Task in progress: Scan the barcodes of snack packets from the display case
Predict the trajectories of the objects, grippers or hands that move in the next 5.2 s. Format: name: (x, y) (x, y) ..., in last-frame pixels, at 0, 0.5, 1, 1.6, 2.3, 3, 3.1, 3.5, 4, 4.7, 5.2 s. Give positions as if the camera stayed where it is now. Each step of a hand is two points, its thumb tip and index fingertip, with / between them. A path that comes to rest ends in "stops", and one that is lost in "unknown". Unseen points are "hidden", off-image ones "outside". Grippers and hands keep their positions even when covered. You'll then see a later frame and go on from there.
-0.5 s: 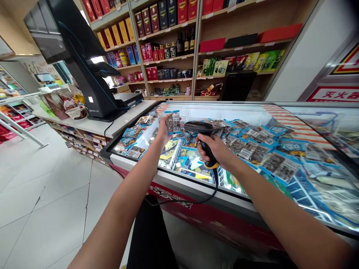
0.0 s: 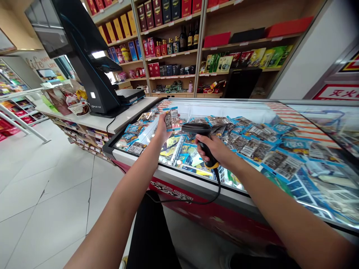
yellow-edged snack packet: hidden hidden hidden hidden (148, 118) (173, 116) (172, 116) (172, 115) (167, 119) (175, 122) (175, 122)
left hand: (166, 110)/(175, 110) (169, 112)/(180, 112) (169, 125)/(166, 120) (179, 126)/(175, 121) (157, 122)/(151, 116) (169, 112)/(169, 105) (167, 112)/(167, 106) (167, 113)/(167, 108) (163, 114)/(163, 111) (161, 122)/(158, 121) (161, 123)/(157, 125)
right hand: (192, 134)/(197, 143) (186, 138)/(193, 146) (198, 127)/(201, 135) (198, 127)/(201, 135) (196, 129)/(200, 137) (193, 131)/(199, 140) (191, 133)/(198, 142) stops

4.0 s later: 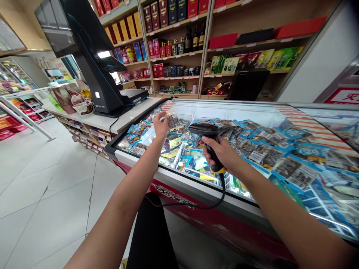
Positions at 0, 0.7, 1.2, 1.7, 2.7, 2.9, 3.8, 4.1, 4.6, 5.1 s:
yellow-edged snack packet: (171, 121) (179, 124) (179, 124) (179, 124) hidden hidden hidden hidden hidden hidden
small clear snack packet: hidden hidden hidden (162, 125) (171, 114) hidden hidden hidden hidden hidden
blue-edged snack packet: hidden hidden hidden hidden hidden hidden hidden hidden (138, 130) (155, 117)
left hand: (167, 115)/(167, 112) (164, 123)/(162, 122) (164, 124)/(160, 126) (169, 126)/(162, 126) (176, 110)/(169, 113) unknown

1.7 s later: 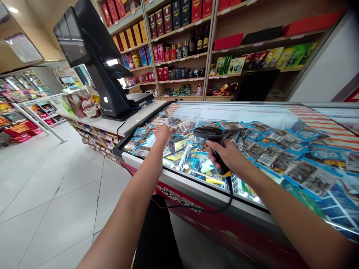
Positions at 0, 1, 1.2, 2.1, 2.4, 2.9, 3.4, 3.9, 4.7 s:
small clear snack packet: (167, 127) (176, 116) hidden hidden hidden hidden hidden hidden hidden
blue-edged snack packet: hidden hidden hidden hidden hidden (144, 132) (159, 120) (182, 115) hidden
left hand: (174, 129)/(167, 128) (180, 113)/(174, 116) unknown

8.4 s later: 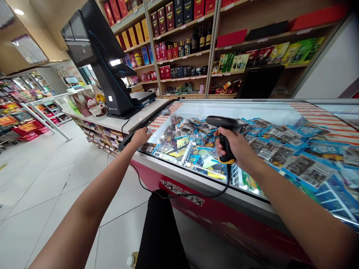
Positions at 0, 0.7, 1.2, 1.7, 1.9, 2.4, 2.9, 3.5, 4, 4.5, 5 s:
black and yellow barcode scanner: (223, 134) (217, 143) (220, 146) (231, 134) (238, 129) (238, 130) (234, 132) (233, 133) (229, 135) (221, 139) (226, 136)
blue-edged snack packet: (145, 135) (186, 131) (174, 122) (174, 122) (196, 110) hidden hidden hidden hidden hidden hidden
blue-edged snack packet: (148, 148) (148, 148) (148, 148) (148, 148) (148, 148) (148, 148) (147, 146) (165, 125) (186, 116) (178, 119) (171, 121)
left hand: (150, 133)/(149, 131) (183, 123)/(183, 126) (172, 123)/(175, 122) (166, 118)/(166, 114) (184, 107)/(187, 103) (192, 125)/(188, 121) (150, 149)/(154, 144) (162, 121)/(159, 127) (186, 120)/(182, 111) unknown
right hand: (213, 127)/(216, 134) (205, 140)/(211, 146) (208, 145)/(219, 152) (219, 130)/(221, 137) (228, 121)/(229, 129) (228, 121)/(229, 129) (223, 125)/(225, 132) (221, 125)/(225, 133) (217, 130)/(220, 139) (212, 134)/(216, 143) (214, 130)/(218, 139)

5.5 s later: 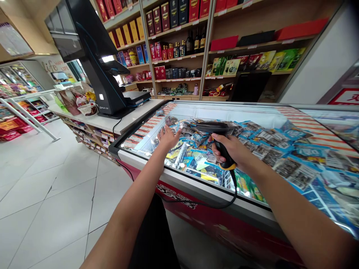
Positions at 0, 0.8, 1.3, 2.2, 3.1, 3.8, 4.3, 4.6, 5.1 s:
black and yellow barcode scanner: (219, 140) (218, 141) (219, 139) (221, 138) (221, 137) (223, 136) (223, 137) (221, 141) (249, 152)
blue-edged snack packet: hidden (161, 119) (166, 111) (184, 124) (188, 121) (172, 116) (169, 123) hidden hidden
left hand: (180, 128)/(168, 124) (163, 120)/(162, 120) (162, 106)/(162, 103) (186, 125)/(187, 114) (187, 123)/(187, 112) (169, 116)/(167, 108) (170, 125)/(168, 120) unknown
right hand: (207, 133)/(210, 141) (207, 136)/(211, 146) (207, 134)/(211, 143) (213, 129)/(213, 140) (214, 127)/(213, 139) (215, 126)/(215, 136) (215, 126)/(215, 136) (211, 135)/(213, 139) (239, 155)/(251, 154)

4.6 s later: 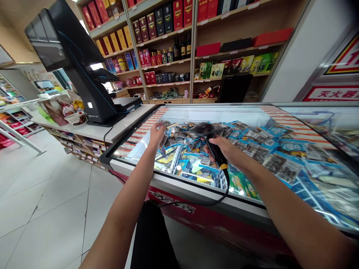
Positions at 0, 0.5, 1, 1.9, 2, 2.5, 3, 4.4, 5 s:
black and yellow barcode scanner: (212, 143) (239, 151) (236, 154) (236, 154) (236, 154) (236, 154) (233, 146) (142, 149) (141, 150)
blue-edged snack packet: hidden hidden hidden hidden hidden hidden hidden (202, 131) (205, 117)
right hand: (202, 138)/(205, 142) (231, 155)/(241, 153) (244, 164)/(248, 156) (197, 178)/(219, 147) (196, 177)/(218, 146) (233, 164)/(249, 152) (224, 162)/(230, 153) (194, 134)/(202, 124) (198, 128)/(209, 117)

